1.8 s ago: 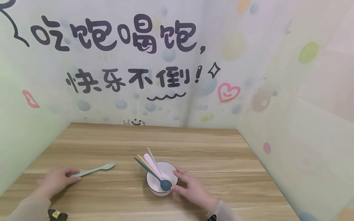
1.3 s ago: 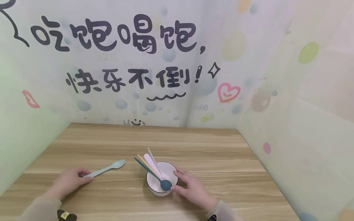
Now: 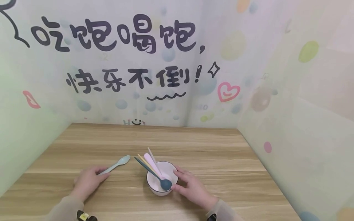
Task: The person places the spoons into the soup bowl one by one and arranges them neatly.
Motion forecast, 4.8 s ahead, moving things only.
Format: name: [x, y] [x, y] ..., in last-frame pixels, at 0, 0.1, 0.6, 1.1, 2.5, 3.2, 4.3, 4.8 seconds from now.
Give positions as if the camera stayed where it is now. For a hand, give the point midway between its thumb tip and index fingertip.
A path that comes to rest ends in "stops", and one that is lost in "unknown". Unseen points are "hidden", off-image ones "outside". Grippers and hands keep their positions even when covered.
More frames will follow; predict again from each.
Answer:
light blue plastic spoon: [113, 167] [113, 167] [113, 167] [113, 166] [106, 159] [111, 155] [128, 160] [134, 163]
left hand: [110, 171] [109, 171] [110, 172] [108, 171] [101, 164] [107, 160] [122, 163] [128, 165]

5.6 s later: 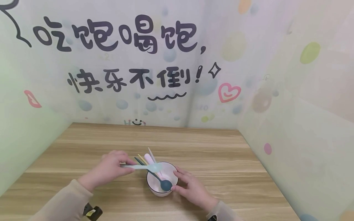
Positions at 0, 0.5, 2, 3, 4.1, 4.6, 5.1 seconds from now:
light blue plastic spoon: [139, 167] [144, 169] [151, 175] [153, 177] [154, 176] [155, 176] hidden
left hand: [136, 168] [139, 170] [146, 175] [147, 176] stops

